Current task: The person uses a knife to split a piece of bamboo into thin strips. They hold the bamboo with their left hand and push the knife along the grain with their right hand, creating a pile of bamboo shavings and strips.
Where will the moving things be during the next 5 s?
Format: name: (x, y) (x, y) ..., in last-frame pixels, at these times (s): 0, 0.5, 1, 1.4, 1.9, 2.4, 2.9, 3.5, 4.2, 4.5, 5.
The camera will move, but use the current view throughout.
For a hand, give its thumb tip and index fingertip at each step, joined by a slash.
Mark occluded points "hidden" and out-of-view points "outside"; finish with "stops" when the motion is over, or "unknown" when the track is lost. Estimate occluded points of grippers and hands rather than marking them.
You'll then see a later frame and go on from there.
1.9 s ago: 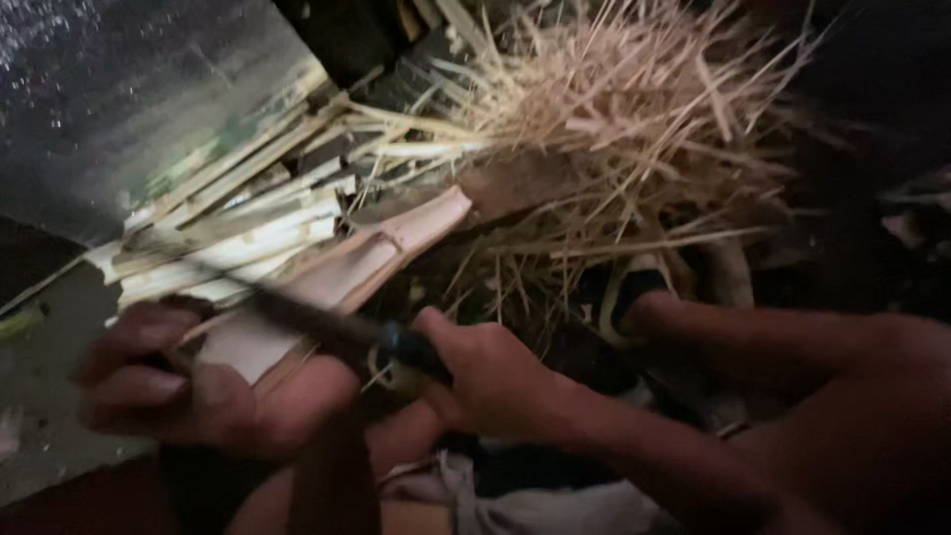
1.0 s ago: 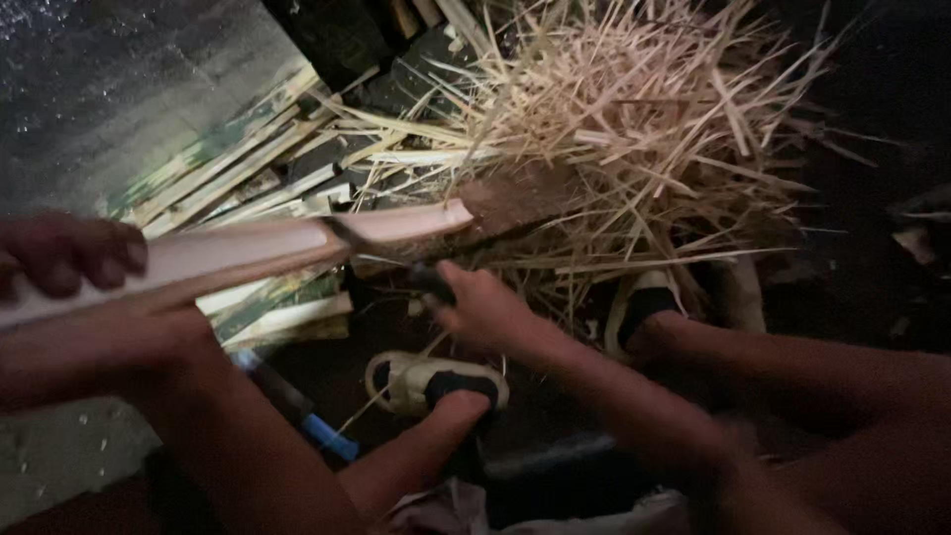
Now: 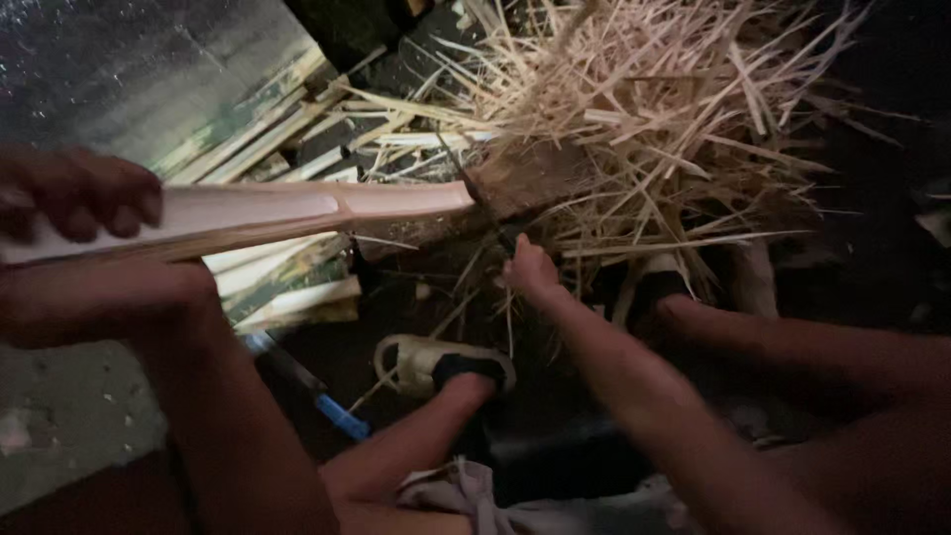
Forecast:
split bamboo piece: (253, 213) (223, 253) (357, 307) (372, 333) (360, 328) (347, 312) (286, 276) (332, 292) (318, 289) (292, 279) (271, 284)
long knife with dark handle: (483, 205) (540, 198) (472, 272) (387, 358) (397, 279) (324, 322) (478, 247) (447, 273) (375, 322) (445, 220) (509, 221)
left hand: (42, 234)/(72, 236) outside (143, 394)/(224, 345) (214, 439)/(252, 373) (226, 443)/(227, 365) (163, 415)/(190, 350) (102, 338)/(85, 315) (132, 370)/(187, 338) (92, 371)/(151, 331) (39, 392)/(123, 338) (6, 382)/(91, 342)
right hand: (506, 266)/(521, 239) (539, 253)/(544, 255) (505, 327)/(518, 324) (474, 432)/(497, 411) (464, 356)/(492, 354) (464, 388)/(476, 356) (504, 276)/(517, 266) (483, 331)/(494, 317) (435, 381)/(434, 365) (487, 270)/(503, 281) (522, 241)/(529, 248)

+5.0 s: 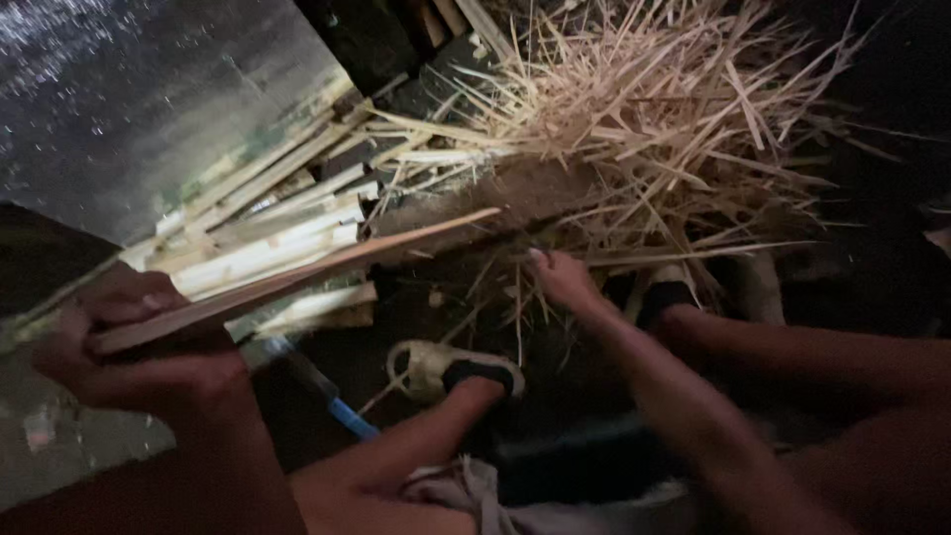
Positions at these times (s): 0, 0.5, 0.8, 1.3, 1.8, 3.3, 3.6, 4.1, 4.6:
split bamboo piece: (297, 275) (336, 285) (308, 280) (279, 272) (294, 260) (307, 273) (300, 266) (309, 259) (340, 267)
long knife with dark handle: (520, 230) (465, 259) (472, 269) (486, 252) (508, 206) (478, 245) (419, 255) (553, 252) (409, 233)
left hand: (61, 348)/(134, 319) (174, 384)/(175, 318) (156, 313)/(148, 317) (40, 345)/(123, 329) (53, 316)/(121, 305) (93, 326)/(147, 310) (82, 305)/(131, 288) (114, 278)/(118, 226) (252, 281)/(219, 268)
right hand: (532, 250)/(539, 258) (488, 297)/(498, 304) (493, 305)/(498, 292) (499, 279)/(505, 270) (537, 247)/(549, 256) (503, 265)/(502, 267) (473, 295)/(483, 289) (563, 278)/(568, 287) (458, 305)/(472, 316)

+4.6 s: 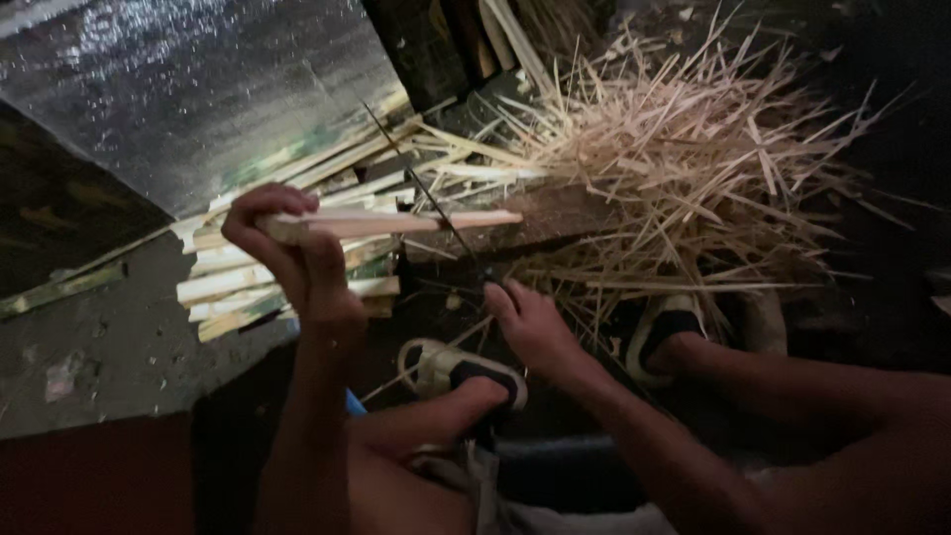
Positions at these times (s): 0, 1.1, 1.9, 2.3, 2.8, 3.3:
split bamboo piece: (389, 223) (365, 177) (404, 210) (397, 192) (420, 170) (383, 167)
long knife with dark handle: (441, 217) (531, 231) (441, 216) (401, 171) (455, 167) (487, 207)
left hand: (314, 224)/(289, 208) (206, 165)/(225, 165) (372, 200)/(332, 197) (360, 177)/(325, 177) (373, 131)/(334, 129) (299, 78)/(273, 87)
right hand: (480, 285)/(490, 302) (546, 263)/(551, 256) (480, 279)/(491, 299) (485, 275)/(488, 292) (490, 241)/(502, 266) (510, 247)/(514, 249)

